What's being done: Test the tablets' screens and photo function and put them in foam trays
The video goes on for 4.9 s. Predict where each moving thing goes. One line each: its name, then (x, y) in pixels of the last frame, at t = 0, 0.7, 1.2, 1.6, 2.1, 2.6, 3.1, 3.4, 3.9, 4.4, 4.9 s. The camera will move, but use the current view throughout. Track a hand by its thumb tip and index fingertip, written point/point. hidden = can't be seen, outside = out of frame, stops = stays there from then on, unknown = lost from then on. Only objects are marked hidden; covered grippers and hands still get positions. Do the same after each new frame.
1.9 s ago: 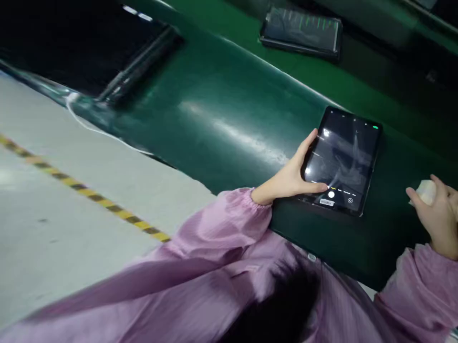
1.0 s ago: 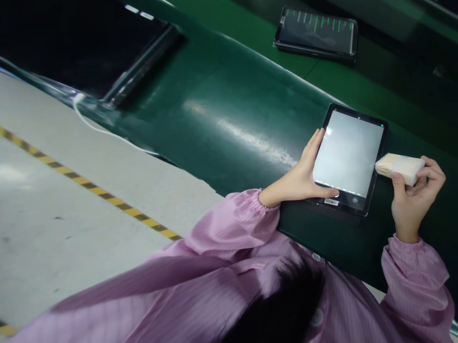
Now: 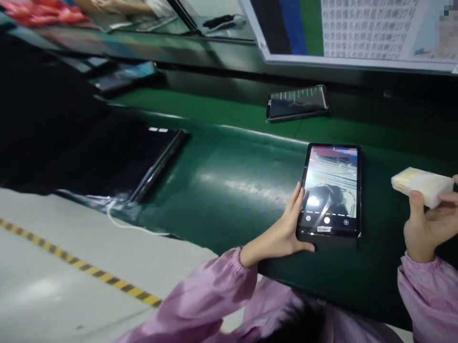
black tablet: (331, 191) (406, 106) (397, 107) (383, 109) (359, 116) stops
white foam block: (422, 185) (407, 190) (402, 186) (395, 185) (389, 184) (425, 185) hidden hidden hidden outside outside
left hand: (315, 252)/(301, 187) (382, 158)/(371, 126) (392, 152)/(379, 113) (412, 141)/(407, 127) (363, 109)/(372, 95) (354, 109)/(361, 94) (352, 108)/(361, 96) (353, 106)/(360, 95) (307, 100)/(309, 87) (321, 109)/(321, 99) (326, 105)/(326, 100)
right hand: (406, 193)/(438, 200) (392, 198)/(415, 205) (391, 195)/(412, 201) (387, 194)/(406, 198) (385, 191)/(404, 194) (417, 178)/(416, 181) (427, 151)/(430, 139) (437, 150)/outside (450, 155)/(443, 143) outside (440, 143)/(439, 140)

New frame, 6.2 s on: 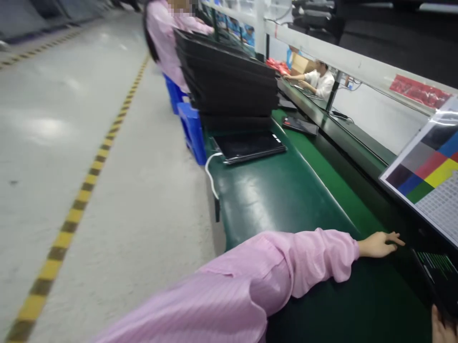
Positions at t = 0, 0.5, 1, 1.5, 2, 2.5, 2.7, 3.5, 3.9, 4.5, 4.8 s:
black tablet: hidden hidden hidden (331, 291) (334, 284) (340, 290) (340, 290) (340, 290) (340, 289) (338, 289) (338, 286)
left hand: (396, 250)/(404, 245) (354, 239)/(364, 234) (357, 240)/(364, 228) (354, 228)/(359, 220) (351, 218)/(359, 222) (351, 217)/(360, 223) (352, 218)/(359, 224) (351, 217)/(360, 223) (352, 218)/(359, 225) (348, 217)/(352, 221) (343, 218)/(343, 224)

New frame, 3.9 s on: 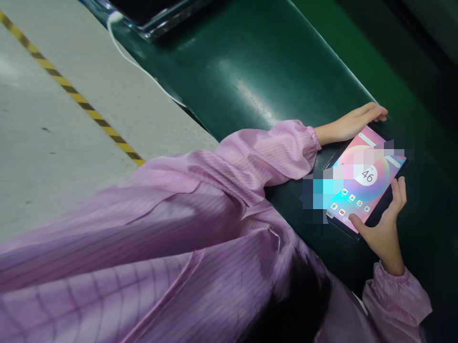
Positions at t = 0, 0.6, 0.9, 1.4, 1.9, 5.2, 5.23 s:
left hand: (382, 106)/(389, 116) (375, 107)/(379, 112) (367, 109)/(366, 117) (367, 114)/(364, 118) (367, 116)/(361, 120) (444, 297)/outside (443, 296)/outside

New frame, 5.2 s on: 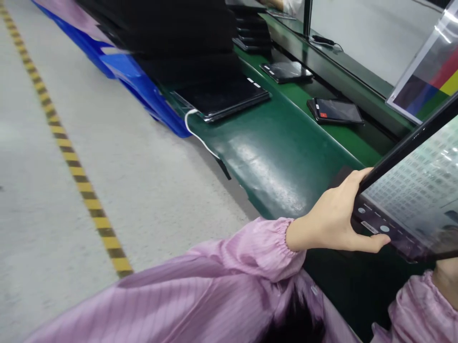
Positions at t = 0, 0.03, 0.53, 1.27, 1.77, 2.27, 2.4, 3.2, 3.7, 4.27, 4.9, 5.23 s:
black tablet: (422, 186) (421, 186) (384, 189) (352, 196) (332, 196) (339, 200) (345, 201) (371, 213) (371, 212) (404, 192) (432, 184) (432, 184)
white foam block: hidden hidden hidden hidden hidden (414, 231) (415, 229) (394, 225) (423, 241) (426, 246) stops
black tablet with foam backing sheet: (336, 111) (336, 111) (336, 111) (336, 111) (336, 111) (336, 111) (336, 111) (336, 111) (336, 111) (336, 111) (336, 111) (407, 136)
left hand: (393, 247)/(384, 168) (392, 247)/(384, 167) (347, 183)/(356, 178) (323, 181)/(326, 180) (308, 183)/(317, 185) (324, 218)/(322, 189) (325, 224)/(322, 189) (343, 246)/(345, 195) (341, 246)/(343, 198) (376, 208)/(391, 179) (347, 142)/(350, 128) (353, 153)/(356, 146)

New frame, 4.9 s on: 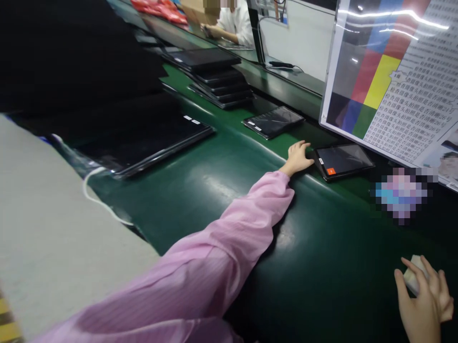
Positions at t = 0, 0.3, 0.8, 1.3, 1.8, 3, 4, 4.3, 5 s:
black tablet with foam backing sheet: (343, 160) (351, 163) (366, 177) (347, 221) (326, 277) (322, 272) (298, 273) (294, 277) (192, 211)
left hand: (314, 162)/(316, 146) (324, 173)/(326, 163) (347, 160)/(348, 174) (324, 200)/(323, 208) (268, 225)/(275, 237) (323, 223)/(331, 197) (308, 177)/(321, 190) (301, 174)/(314, 191) (204, 134)/(237, 148)
right hand: (395, 271)/(400, 263) (393, 265)/(398, 259) (403, 266)/(403, 260) (401, 276)/(397, 257) (305, 287)/(303, 261) (378, 265)/(366, 248) (357, 257)/(349, 246) (352, 257)/(344, 241) (255, 196)/(251, 199)

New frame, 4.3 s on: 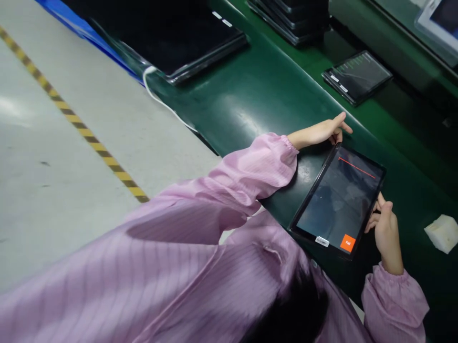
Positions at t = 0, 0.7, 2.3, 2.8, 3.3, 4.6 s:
black tablet with foam backing sheet: (339, 200) (259, 128) (259, 118) stops
black tablet: (357, 77) (357, 77) (377, 89) (390, 106) (360, 192) (358, 189)
left hand: (347, 111)/(352, 136) (242, 34)/(275, 67) unknown
right hand: (386, 200)/(371, 188) (302, 123)/(292, 127) (389, 111)/(383, 122) (411, 126)/(403, 130) (382, 239)/(393, 216) (357, 223)/(393, 187)

